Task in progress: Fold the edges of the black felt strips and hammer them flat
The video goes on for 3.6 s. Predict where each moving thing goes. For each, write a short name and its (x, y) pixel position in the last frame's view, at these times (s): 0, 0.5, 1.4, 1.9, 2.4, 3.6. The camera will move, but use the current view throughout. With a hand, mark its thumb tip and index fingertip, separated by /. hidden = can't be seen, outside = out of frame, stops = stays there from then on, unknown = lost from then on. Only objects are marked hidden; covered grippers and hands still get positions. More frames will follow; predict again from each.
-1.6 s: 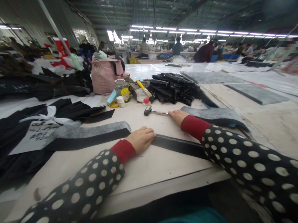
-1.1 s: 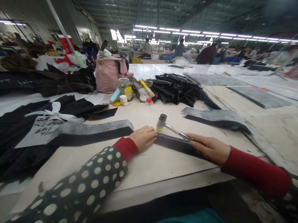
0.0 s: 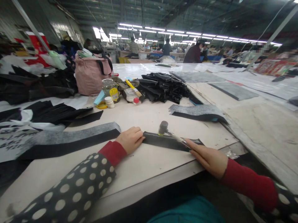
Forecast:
small mallet with black handle: (183, 141) (217, 136) (169, 121) (172, 119) stops
black felt strip with folded edges: (170, 142) (173, 143) (170, 142) (155, 94) (156, 88) hidden
left hand: (143, 137)/(140, 139) (144, 137)/(140, 140) (144, 136)/(142, 135) (132, 120)/(129, 113) (141, 129)/(144, 127) (169, 114)/(165, 117)
right hand: (195, 147)/(186, 136) (230, 158)/(218, 140) (173, 128)/(167, 123) (180, 93)/(175, 90) (174, 94)/(173, 95) (170, 113)/(166, 114)

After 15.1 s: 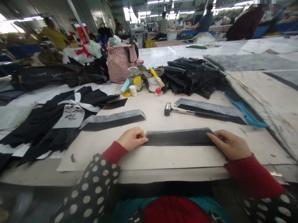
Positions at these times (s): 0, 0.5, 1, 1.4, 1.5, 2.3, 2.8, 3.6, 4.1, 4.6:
plain black felt strip: (178, 138) (177, 139) (175, 139) (175, 139) (176, 139) (176, 139) (179, 139) (179, 138) (165, 136) (165, 135)
left hand: (148, 139)/(143, 141) (148, 139)/(143, 141) (148, 138)/(143, 141) (148, 139)/(143, 139) (148, 139)/(145, 136) (142, 139)/(148, 139) (165, 136)/(167, 138) (166, 137)/(171, 138) (207, 144)/(212, 145) (205, 142)/(208, 141)
right hand: (208, 136)/(211, 137) (211, 138)/(214, 141) (210, 138)/(214, 141) (210, 138)/(215, 143) (211, 139)/(214, 138) (213, 140)/(208, 138) (197, 144)/(190, 137) (236, 162)/(231, 145) (234, 143)/(225, 138) (213, 136)/(214, 140)

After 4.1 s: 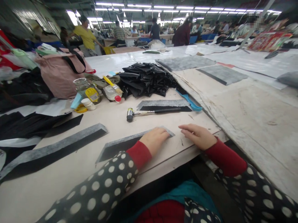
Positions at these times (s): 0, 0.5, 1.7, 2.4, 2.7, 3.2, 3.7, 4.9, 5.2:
black felt strip with grey edge: (130, 139) (133, 135) (133, 134) (133, 134) (132, 134) (131, 136) (132, 134) (133, 132) (130, 136)
left hand: (165, 139)/(170, 138) (165, 137)/(168, 134) (164, 137)/(169, 132) (163, 138)/(170, 133) (163, 138)/(170, 134) (163, 140)/(170, 136) (163, 141)/(170, 136) (164, 137)/(166, 134) (163, 138)/(166, 127)
right hand: (183, 131)/(178, 128) (170, 129)/(172, 132) (173, 136)/(169, 136) (176, 133)/(177, 121) (176, 133)/(176, 123) (176, 134)/(174, 126) (173, 142)/(170, 140) (171, 141)/(170, 142) (174, 141)/(170, 140)

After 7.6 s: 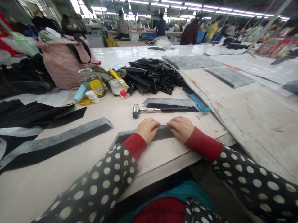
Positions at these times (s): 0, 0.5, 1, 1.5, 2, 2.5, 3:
black felt strip with grey edge: (162, 128) (161, 132) (155, 130) (153, 135) (147, 132) (142, 137) (137, 134)
plain black felt strip: (162, 134) (160, 136) (154, 137) (153, 139) (147, 139) (142, 140) (137, 140)
left hand: (157, 129)/(160, 126) (158, 130)/(160, 131) (150, 130)/(154, 127) (151, 132)/(153, 133) (141, 132)/(145, 130) (140, 133)/(144, 133) (129, 135)/(134, 132)
right hand: (172, 129)/(167, 125) (169, 131)/(163, 131) (161, 132)/(164, 130) (158, 133)/(157, 134) (154, 134)/(152, 130) (146, 135)/(148, 136) (146, 135)/(138, 132)

